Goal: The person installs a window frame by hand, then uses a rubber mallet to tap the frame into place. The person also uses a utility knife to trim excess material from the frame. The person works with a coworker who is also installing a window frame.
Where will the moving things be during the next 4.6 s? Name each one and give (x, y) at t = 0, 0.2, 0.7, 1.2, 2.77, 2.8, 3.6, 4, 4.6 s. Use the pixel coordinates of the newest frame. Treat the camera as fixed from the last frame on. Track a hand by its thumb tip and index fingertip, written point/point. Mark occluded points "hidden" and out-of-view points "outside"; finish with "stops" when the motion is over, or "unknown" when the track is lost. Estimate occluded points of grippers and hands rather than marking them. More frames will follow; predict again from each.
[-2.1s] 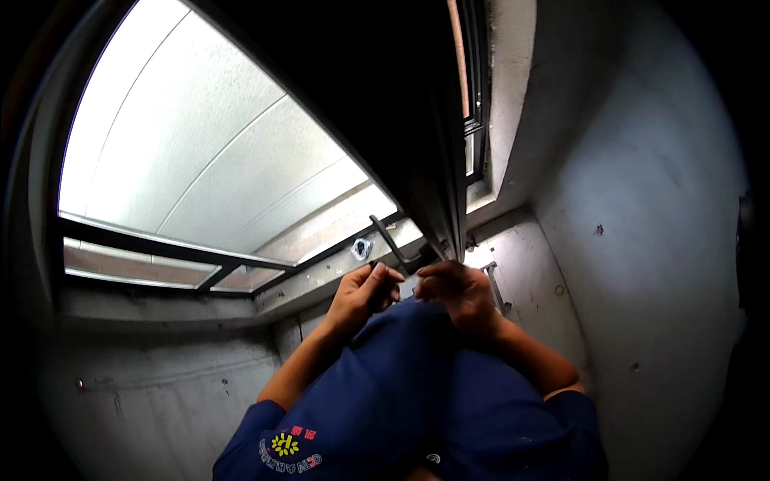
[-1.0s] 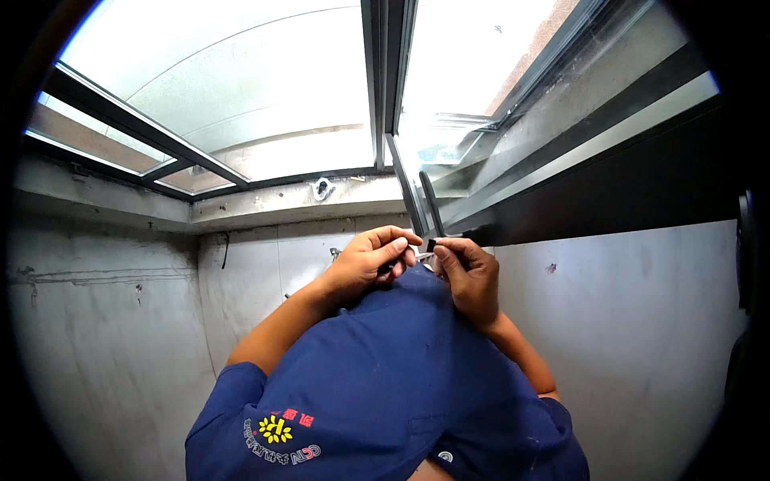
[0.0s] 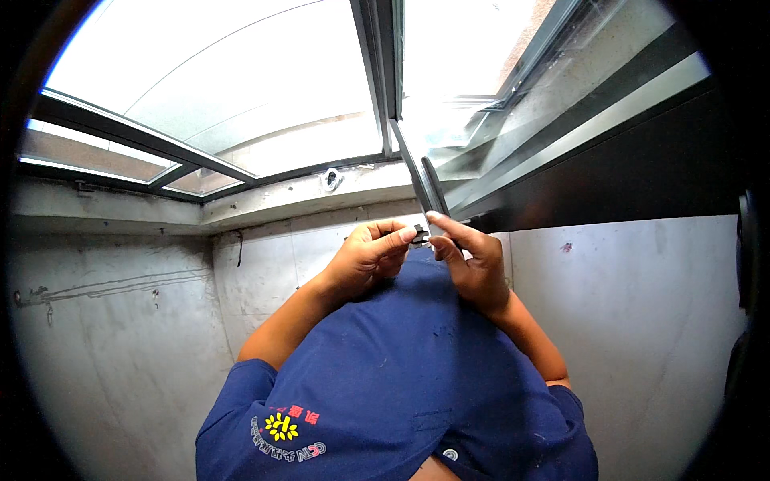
black-framed glass window sash: (541, 108) (541, 108) (541, 108) (553, 50) outside stops
small black plastic clip: (420, 234) (422, 235) (422, 230) (377, 115) hidden hidden (380, 2) (381, 8) (377, 9)
left hand: (409, 230)/(411, 238) (409, 230)/(413, 240) (414, 241)/(419, 232) (375, 124)/(374, 127) outside outside (374, 1)/(369, 6) (378, 1)/(371, 8) (368, 6)/(365, 10)
right hand: (437, 242)/(431, 224) (435, 241)/(427, 226) (429, 240)/(425, 234) (558, 240)/(555, 233) outside outside outside (384, 2)/(388, 1) outside/(389, 5)

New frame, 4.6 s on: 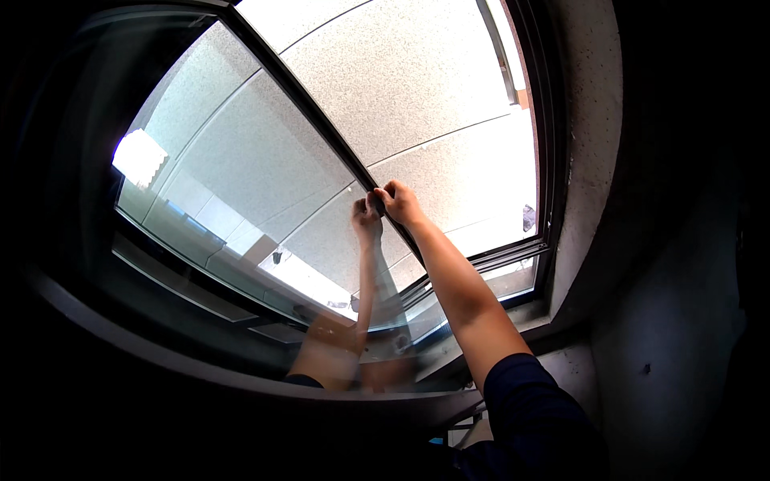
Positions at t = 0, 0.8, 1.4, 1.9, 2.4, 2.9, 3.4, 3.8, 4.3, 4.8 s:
black-framed glass window sash: (235, 216) (458, 173) (451, 181) (468, 187) (481, 193) (348, 317) (348, 317) (348, 317) (388, 315) (399, 281)
small black plastic clip: hidden hidden hidden hidden hidden hidden hidden (428, 433) (490, 373) (451, 374)
left hand: (369, 198)/(371, 201) (381, 195)/(379, 199) (379, 197)/(377, 196) (378, 200)/(372, 200) (416, 377)/(425, 374) (425, 420)/(432, 428) (421, 415)/(426, 429) (413, 426)/(412, 440) (400, 429)/(399, 434) (405, 419)/(406, 432)
right hand: (377, 190)/(386, 194) (540, 310)/(537, 314) (558, 345)/(556, 334) (549, 380)/(556, 361) (524, 423)/(524, 422) (413, 430)/(412, 417) (416, 433)/(416, 421) (429, 437)/(429, 437) (493, 376)/(492, 368) (456, 380)/(452, 371)

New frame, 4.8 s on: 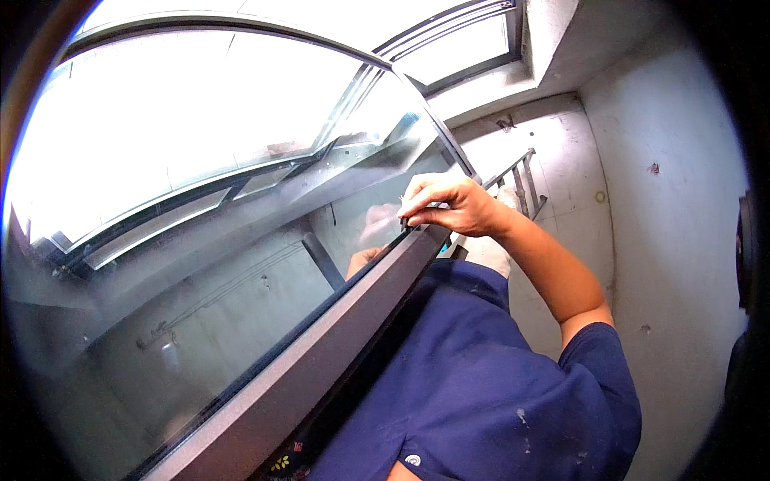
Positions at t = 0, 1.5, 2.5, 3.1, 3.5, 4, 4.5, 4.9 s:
black-framed glass window sash: (229, 204) (251, 190) (135, 142) outside outside outside outside outside
left hand: (390, 254)/(399, 264) (387, 246)/(382, 232) (357, 234)/(352, 235) (367, 230)/(363, 231) (367, 247)/(365, 248) (370, 253)/(369, 257) (367, 260)/(365, 265) (360, 257)/(360, 263)
right hand: (415, 227)/(405, 220) (398, 285)/(414, 231) (528, 293)/(573, 233) (437, 204)/(504, 201) outside/(509, 9) outside outside outside

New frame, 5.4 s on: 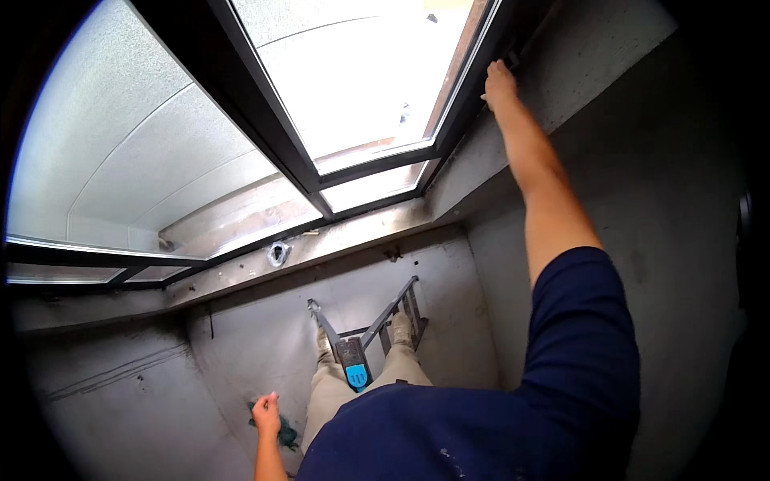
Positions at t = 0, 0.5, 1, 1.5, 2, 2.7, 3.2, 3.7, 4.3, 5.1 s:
black-framed glass window sash: (355, 54) (404, 120) stops
gray metal stepladder: (361, 337) (361, 337) (361, 337) (361, 337) (361, 337) (361, 337) (361, 337) (361, 337) (361, 337) (363, 361)
left hand: (274, 393)/(277, 400) (271, 414)/(274, 421) (304, 374)/(309, 380) (316, 357)/(323, 357) (302, 332)/(312, 336) (303, 313)/(311, 319) (357, 367)/(354, 337) (356, 361)/(356, 352) (357, 351)/(362, 344) (352, 348)/(354, 345)
right hand: (488, 95)/(496, 79) (505, 99)/(504, 93) (408, 260)/(411, 253) (367, 332)/(377, 331) (370, 330)/(376, 336) (371, 333)/(377, 338) (366, 333)/(370, 338) (360, 331)/(364, 336) (358, 325)/(366, 324) (360, 390)/(382, 387)

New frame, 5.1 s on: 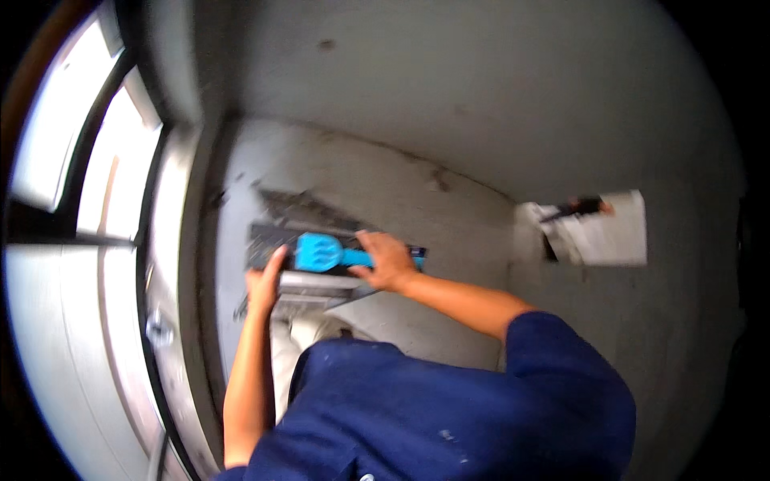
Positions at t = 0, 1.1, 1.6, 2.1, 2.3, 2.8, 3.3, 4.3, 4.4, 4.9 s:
blue rubber mallet: (351, 256) (349, 250) (367, 237) (454, 190) (397, 301) (318, 369) (291, 397) (307, 412) (314, 420) (337, 445)
clear plastic bag of black clips: (160, 328) (160, 328) (160, 328) (160, 328) (160, 328) (160, 328) (162, 309) (229, 370) (240, 374) (281, 369)
left hand: (280, 253)/(279, 253) (262, 229)/(260, 224) (296, 246)/(285, 231) (239, 329)/(224, 319) (210, 355)/(197, 349) (176, 339)/(154, 321) (161, 313)/(158, 304) (223, 356)/(219, 355) (238, 361)/(231, 359) (288, 356)/(279, 351)
right hand: (356, 269)/(362, 233) (345, 247)/(358, 225) (384, 237)/(390, 223) (461, 189)/(466, 176) (392, 290)/(413, 275) (316, 377)/(322, 387) (287, 396)/(292, 403) (302, 412)/(300, 415) (308, 421)/(305, 423) (337, 439)/(332, 441)

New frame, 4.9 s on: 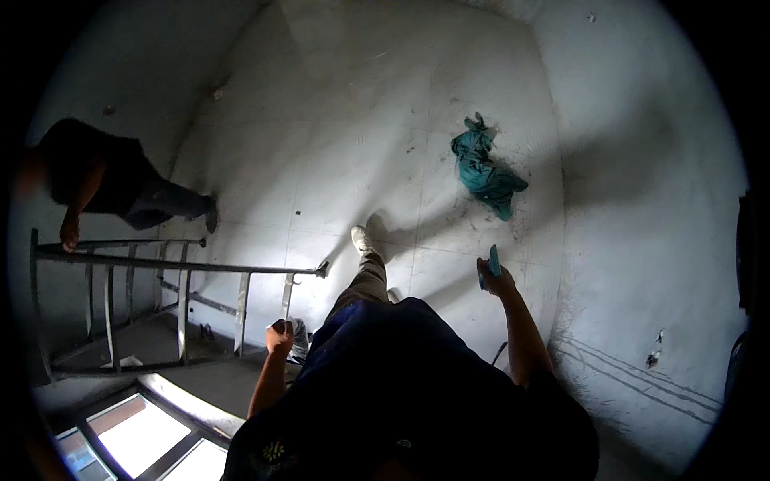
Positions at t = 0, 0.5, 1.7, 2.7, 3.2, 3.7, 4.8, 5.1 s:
blue rubber mallet: (491, 269) (541, 97) (453, 1) outside outside outside outside outside
clear plastic bag of black clips: (296, 340) (305, 223) (326, 52) (300, 19) (292, 10) (282, 2) outside outside
left hand: (288, 320)/(287, 328) (302, 207)/(300, 215) (330, 52)/(325, 57) (323, 11)/(318, 19) (291, 8)/(287, 16) (275, 4)/(272, 9) outside/(244, 0) outside
right hand: (478, 266)/(484, 273) (548, 108)/(533, 95) (446, 4)/(447, 7) outside outside outside outside outside

